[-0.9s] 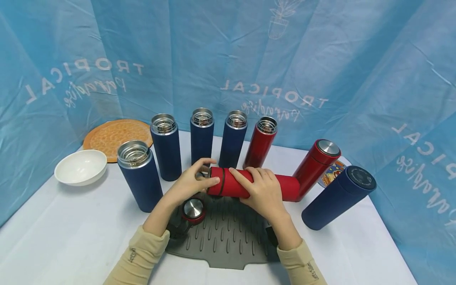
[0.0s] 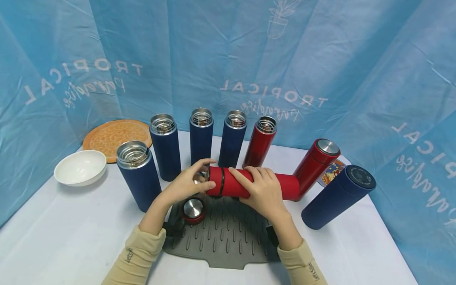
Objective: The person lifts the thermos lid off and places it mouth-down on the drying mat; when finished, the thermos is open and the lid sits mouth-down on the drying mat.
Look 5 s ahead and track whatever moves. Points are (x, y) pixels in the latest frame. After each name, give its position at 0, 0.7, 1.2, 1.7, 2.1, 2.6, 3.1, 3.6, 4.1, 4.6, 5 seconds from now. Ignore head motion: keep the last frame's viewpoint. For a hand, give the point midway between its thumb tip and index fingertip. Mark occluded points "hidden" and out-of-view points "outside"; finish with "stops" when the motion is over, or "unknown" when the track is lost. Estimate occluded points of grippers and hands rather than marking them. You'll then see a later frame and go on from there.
red thermos body: (260, 184) (261, 184) (263, 183) (262, 182) (272, 171) (278, 166) (283, 166) (285, 159) (281, 152) (283, 150) (286, 151)
red thermos lid with steel top: (214, 181) (215, 179) (217, 179) (209, 172) (218, 191) (225, 213) stops
left hand: (212, 173) (212, 175) (214, 179) (208, 170) (219, 190) (225, 213) stops
right hand: (229, 182) (231, 181) (233, 180) (237, 175) (258, 161) (273, 158) (278, 158) (279, 150) (278, 144) (281, 142) (286, 140)

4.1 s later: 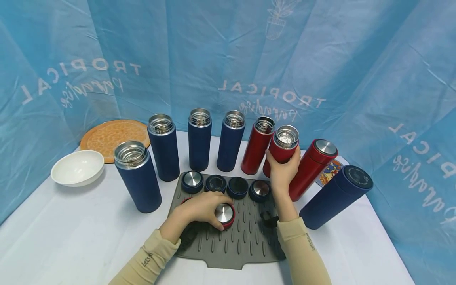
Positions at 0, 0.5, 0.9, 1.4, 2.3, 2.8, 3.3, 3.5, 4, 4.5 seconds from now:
glossy red thermos body: (306, 174) (306, 174) (306, 174) (306, 174) (303, 175) (301, 175) (273, 173) (267, 185) (262, 190) (262, 188)
glossy red thermos lid with steel top: (323, 151) (323, 151) (323, 151) (323, 151) (323, 151) (321, 151) (268, 151) (236, 164) (219, 186) (218, 186)
left hand: (224, 216) (224, 216) (224, 216) (224, 216) (223, 216) (224, 216) (223, 188) (217, 175) (218, 186) (218, 186)
right hand: (276, 144) (279, 143) (284, 141) (284, 141) (309, 160) (304, 158) (267, 160) (246, 170) (231, 185) (230, 184)

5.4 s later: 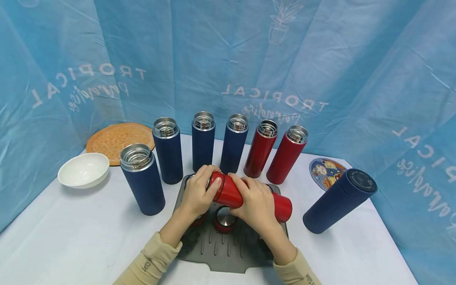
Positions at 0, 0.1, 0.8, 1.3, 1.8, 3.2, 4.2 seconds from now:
glossy red thermos body: (256, 200) (256, 201) (269, 190) stops
glossy red thermos lid with steel top: (215, 184) (216, 185) (222, 186) (220, 187) (222, 186) stops
left hand: (215, 175) (215, 175) (221, 188) (218, 185) (218, 181) (219, 186) (220, 185)
right hand: (225, 190) (225, 190) (235, 186) (233, 186) (235, 186) stops

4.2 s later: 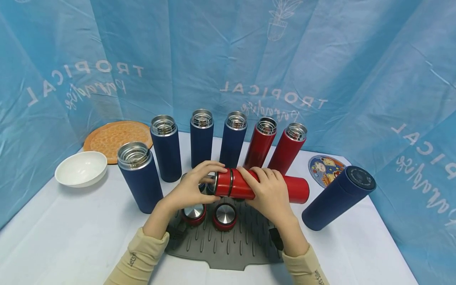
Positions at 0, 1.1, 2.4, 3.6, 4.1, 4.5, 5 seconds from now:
glossy red thermos body: (270, 187) (269, 187) (305, 167) (308, 169) stops
glossy red thermos lid with steel top: (223, 183) (221, 183) (215, 174) (233, 194) (254, 216) (254, 221) (253, 222)
left hand: (218, 183) (218, 182) (212, 171) (233, 192) (253, 215) (254, 221) (253, 222)
right hand: (237, 182) (236, 182) (301, 157) (311, 159) (314, 159) (328, 165) (366, 168)

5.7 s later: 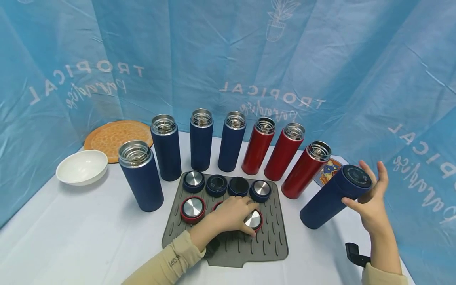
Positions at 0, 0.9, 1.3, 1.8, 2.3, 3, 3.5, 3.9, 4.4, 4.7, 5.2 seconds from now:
navy blue thermos body: (328, 202) (318, 201) (283, 188) (276, 189) (271, 188) stops
navy thermos lid with black top: (354, 180) (328, 178) (262, 178) (230, 183) (226, 187) (227, 183) stops
left hand: (252, 216) (224, 177) (224, 176) (226, 183) (222, 189) (224, 182) (224, 180) (222, 187) (222, 181) (223, 184) (222, 180)
right hand: (351, 178) (311, 189) (269, 185) (243, 185) stops

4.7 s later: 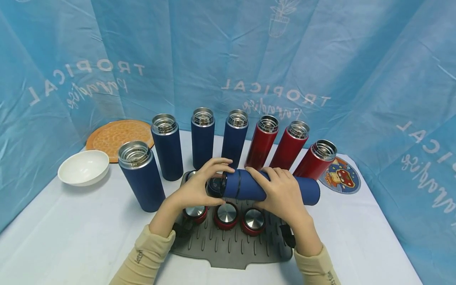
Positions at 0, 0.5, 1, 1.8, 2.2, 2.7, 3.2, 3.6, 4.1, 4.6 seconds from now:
navy blue thermos body: (279, 188) (277, 188) (276, 189) (277, 188) (276, 187) (276, 188) (280, 192) (292, 191) (329, 194) (333, 198)
navy thermos lid with black top: (231, 184) (229, 184) (228, 184) (229, 182) (226, 182) (226, 181) (230, 186) (223, 179) (224, 180) (265, 205)
left hand: (225, 185) (224, 181) (225, 177) (222, 178) (221, 175) (225, 181) (227, 186) (221, 178) (223, 179) (260, 200)
right hand: (244, 186) (243, 187) (243, 188) (244, 185) (243, 185) (245, 184) (249, 190) (273, 185) (324, 181) (329, 184)

